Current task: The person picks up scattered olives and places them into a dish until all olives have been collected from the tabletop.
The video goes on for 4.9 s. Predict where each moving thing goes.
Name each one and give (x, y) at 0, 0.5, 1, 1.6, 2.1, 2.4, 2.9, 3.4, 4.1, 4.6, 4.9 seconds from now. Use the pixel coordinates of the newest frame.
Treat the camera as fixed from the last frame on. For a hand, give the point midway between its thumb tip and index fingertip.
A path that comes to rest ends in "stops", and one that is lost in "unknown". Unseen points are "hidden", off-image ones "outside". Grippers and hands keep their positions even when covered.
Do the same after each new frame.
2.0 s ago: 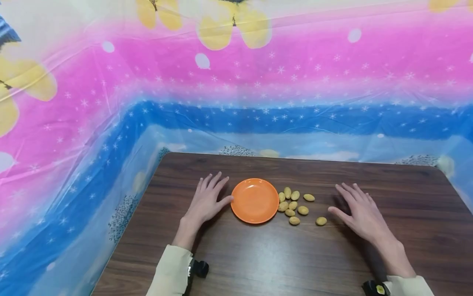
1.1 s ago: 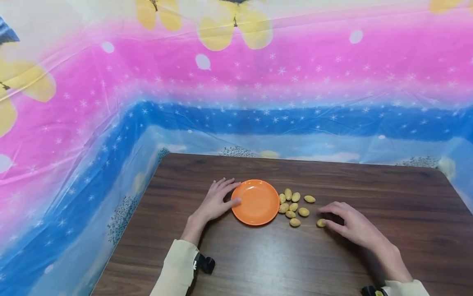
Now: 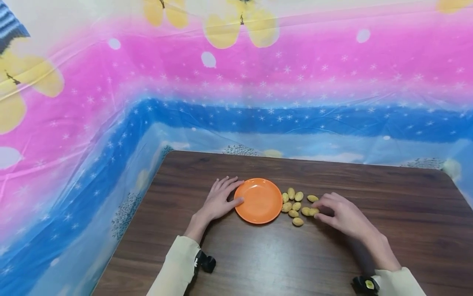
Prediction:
yellow-green olive: (313, 212) (301, 205) (291, 198) (277, 190) (265, 186) (260, 186) stops
right hand: (305, 208) (294, 202) (284, 198) (270, 189) (259, 185) (254, 184) (251, 185) (254, 184) (281, 186) (292, 188) (297, 190)

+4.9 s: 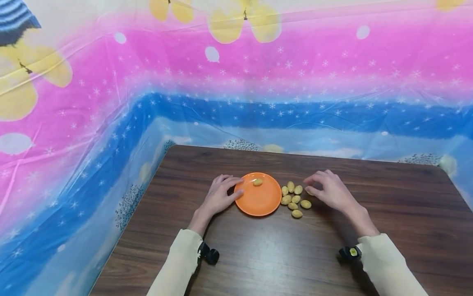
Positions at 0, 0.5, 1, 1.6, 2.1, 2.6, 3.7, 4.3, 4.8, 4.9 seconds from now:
yellow-green olive: (310, 192) (310, 192) (311, 192) (311, 192) (305, 188) (297, 183) (267, 182) (264, 181) stops
right hand: (297, 184) (302, 187) (302, 189) (301, 189) (296, 186) (289, 183) (261, 181) stops

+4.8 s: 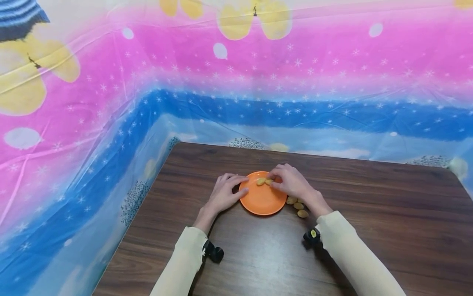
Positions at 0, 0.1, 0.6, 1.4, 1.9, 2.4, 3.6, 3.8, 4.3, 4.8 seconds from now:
yellow-green olive: (311, 204) (311, 204) (311, 204) (311, 204) (311, 204) (311, 204) (309, 202) (306, 200) (298, 196) (290, 193)
right hand: (263, 180) (264, 179) (275, 181) (285, 187) (291, 192) (297, 197) (298, 199) (295, 198) (289, 195) (281, 191)

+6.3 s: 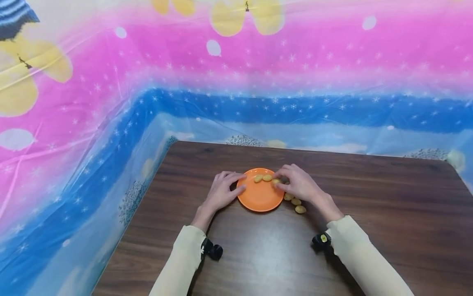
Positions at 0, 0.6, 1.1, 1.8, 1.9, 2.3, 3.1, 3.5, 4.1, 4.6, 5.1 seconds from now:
right hand: (267, 182) (264, 182) (266, 181) (284, 180) (287, 181) (293, 182) (294, 183) (295, 184) (295, 184) (295, 182) (286, 182)

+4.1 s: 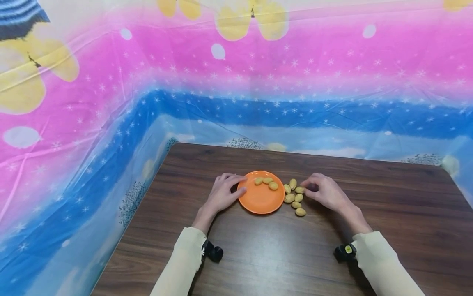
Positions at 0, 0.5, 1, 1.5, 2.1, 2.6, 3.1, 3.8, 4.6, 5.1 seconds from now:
yellow-green olive: (300, 190) (301, 187) (292, 187) (277, 189) (275, 193) stops
right hand: (295, 186) (295, 184) (286, 185) (273, 187) (270, 190) (276, 187) (283, 183) stops

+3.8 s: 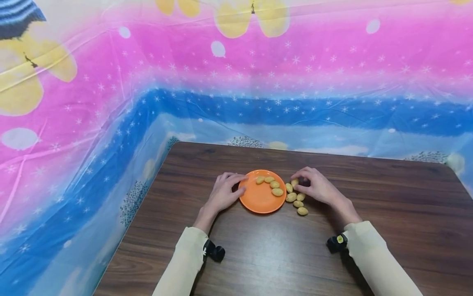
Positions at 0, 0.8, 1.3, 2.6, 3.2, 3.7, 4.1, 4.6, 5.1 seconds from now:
yellow-green olive: (295, 183) (296, 183) (291, 185) (274, 195) (269, 199) (269, 200) stops
right hand: (286, 182) (287, 181) (284, 183) (267, 193) (261, 197) (263, 196) (271, 193) (277, 189) (281, 185)

